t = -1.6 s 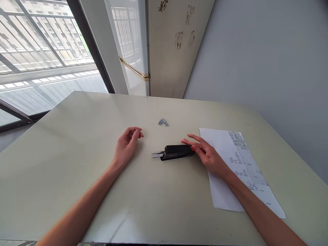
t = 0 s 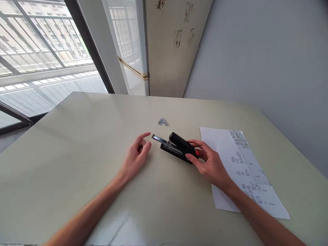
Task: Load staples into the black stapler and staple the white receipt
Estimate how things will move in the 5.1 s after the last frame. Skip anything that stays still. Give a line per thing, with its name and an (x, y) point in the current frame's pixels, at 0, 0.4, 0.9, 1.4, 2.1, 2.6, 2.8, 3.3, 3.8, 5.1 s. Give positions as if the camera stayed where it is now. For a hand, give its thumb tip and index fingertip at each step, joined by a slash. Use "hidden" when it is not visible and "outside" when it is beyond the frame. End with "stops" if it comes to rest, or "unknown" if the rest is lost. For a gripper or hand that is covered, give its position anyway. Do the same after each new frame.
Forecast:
black stapler: (179, 148) (179, 148) (166, 137) (162, 134) (162, 134) (162, 134) (162, 134) (161, 132) (150, 120) (142, 120)
white paper receipt: (238, 169) (238, 169) (238, 169) (238, 169) (238, 169) (238, 169) (238, 169) (238, 169) (238, 169) (162, 176)
short strip of staples: (149, 149) (150, 149) (152, 150) hidden hidden (266, 157) stops
left hand: (149, 142)/(150, 136) (159, 149)/(161, 144) (144, 139)/(156, 142) (148, 142)/(163, 147) (153, 141)/(163, 149) (157, 147)/(163, 152) (158, 149)/(161, 154) (158, 149)/(159, 155) (158, 148)/(159, 156) (159, 157)/(161, 154)
right hand: (187, 155)/(187, 143) (186, 155)/(186, 145) (170, 142)/(168, 132) (152, 159)/(151, 157) (267, 155)/(265, 155) (199, 146)/(195, 140) (174, 142)/(172, 131) (166, 136)/(165, 131) (155, 123)/(154, 115) (172, 170)/(165, 157)

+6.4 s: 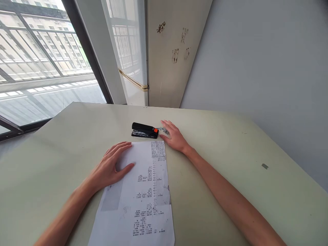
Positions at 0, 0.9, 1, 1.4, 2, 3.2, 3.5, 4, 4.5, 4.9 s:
black stapler: (145, 131) (145, 131) (145, 131) (145, 131) (145, 131) (145, 131) (145, 131) (147, 131) (190, 165) (224, 173)
white paper receipt: (137, 191) (137, 191) (137, 191) (137, 191) (137, 191) (143, 197) (148, 199) (161, 202) stops
left hand: (133, 164)/(133, 146) (134, 166)/(134, 152) (133, 165)/(134, 153) (133, 163)/(133, 151) (125, 154)/(122, 144) (127, 154)/(120, 141) (125, 150)/(122, 140) (146, 130)/(144, 127) (192, 168)/(187, 159) (182, 191)/(179, 163)
right hand: (161, 135)/(160, 122) (168, 136)/(167, 127) (169, 136)/(170, 130) (169, 135)/(169, 135) (171, 138)/(171, 134) (168, 190)/(161, 174) (174, 199)/(163, 180) (187, 201)/(177, 181) (195, 176)/(190, 157) (228, 180)/(223, 169)

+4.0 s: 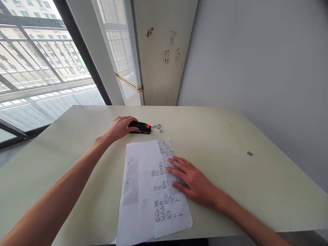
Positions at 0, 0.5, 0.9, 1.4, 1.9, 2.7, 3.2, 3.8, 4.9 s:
black stapler: (139, 128) (172, 153) (206, 160) stops
left hand: (139, 127)/(138, 125) (174, 155)/(171, 148) (168, 176)/(166, 153) (159, 177)/(158, 156) (152, 173)/(155, 154) (191, 163)/(190, 156) (181, 162)/(179, 161) (160, 127)/(160, 127) (180, 158)/(181, 157)
right hand: (174, 185)/(165, 169) (178, 162)/(174, 146) (208, 165)/(206, 156) (207, 164)/(205, 157) (217, 153)/(207, 154) (217, 154)/(209, 154) (210, 161)/(207, 156) stops

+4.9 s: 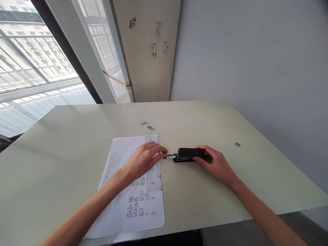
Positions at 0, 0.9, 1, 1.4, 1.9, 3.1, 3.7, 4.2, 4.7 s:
left hand: (165, 155)/(167, 154) (170, 158)/(170, 157) (170, 158)/(170, 157) (171, 158)/(170, 159) (169, 159)/(171, 156) (154, 131)/(155, 125) (122, 137)/(118, 137) (130, 153)/(130, 147) (169, 160)/(169, 153)

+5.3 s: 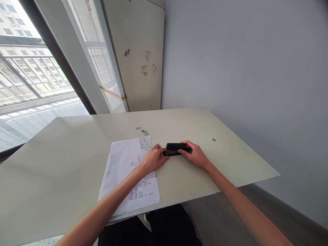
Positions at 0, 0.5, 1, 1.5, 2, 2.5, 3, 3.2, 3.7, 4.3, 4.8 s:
black stapler: (177, 149) (176, 153) (151, 165) (135, 171) stops
bunch of staple strips: (143, 131) (143, 131) (143, 131) (143, 131) (143, 131) (139, 132) (166, 134) (183, 146) (191, 152) (196, 156) (192, 158)
left hand: (169, 157)/(167, 157) (172, 161)/(168, 157) (149, 175)/(147, 168) (108, 180)/(110, 168) (107, 180)/(110, 173) (107, 181)/(109, 175) (106, 180)/(109, 173) (107, 180)/(109, 172) (110, 177)/(110, 171) (110, 177)/(110, 171) (107, 174)/(107, 170)
right hand: (179, 150)/(179, 146) (180, 154)/(179, 150) (154, 170)/(154, 162) (181, 147)/(186, 137) (154, 140)/(160, 130) (134, 134)/(134, 131) (162, 132)/(165, 136) (176, 145)/(180, 149) (187, 155)/(192, 142) (192, 154)/(194, 158) (191, 150)/(194, 157)

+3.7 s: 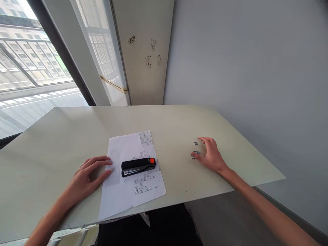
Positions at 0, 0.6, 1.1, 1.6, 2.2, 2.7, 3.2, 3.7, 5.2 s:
bunch of staple strips: (196, 150) (201, 154) (198, 156) (201, 156) (195, 152) (200, 152) (198, 151) (198, 151) (175, 159)
left hand: (111, 173)/(112, 165) (111, 172)/(112, 165) (109, 169)/(109, 165) (106, 162)/(105, 163) (105, 164)/(104, 164) (104, 162)/(105, 165) (147, 176)/(150, 182) (179, 154)/(186, 154) (171, 149)/(178, 150)
right hand: (192, 153)/(198, 139) (198, 152)/(198, 156) (196, 148)/(199, 155) (195, 161)/(201, 155) (195, 154)/(196, 155) (198, 153)/(197, 154) (200, 144)/(199, 146) (203, 154)/(202, 154) (191, 138)/(192, 147)

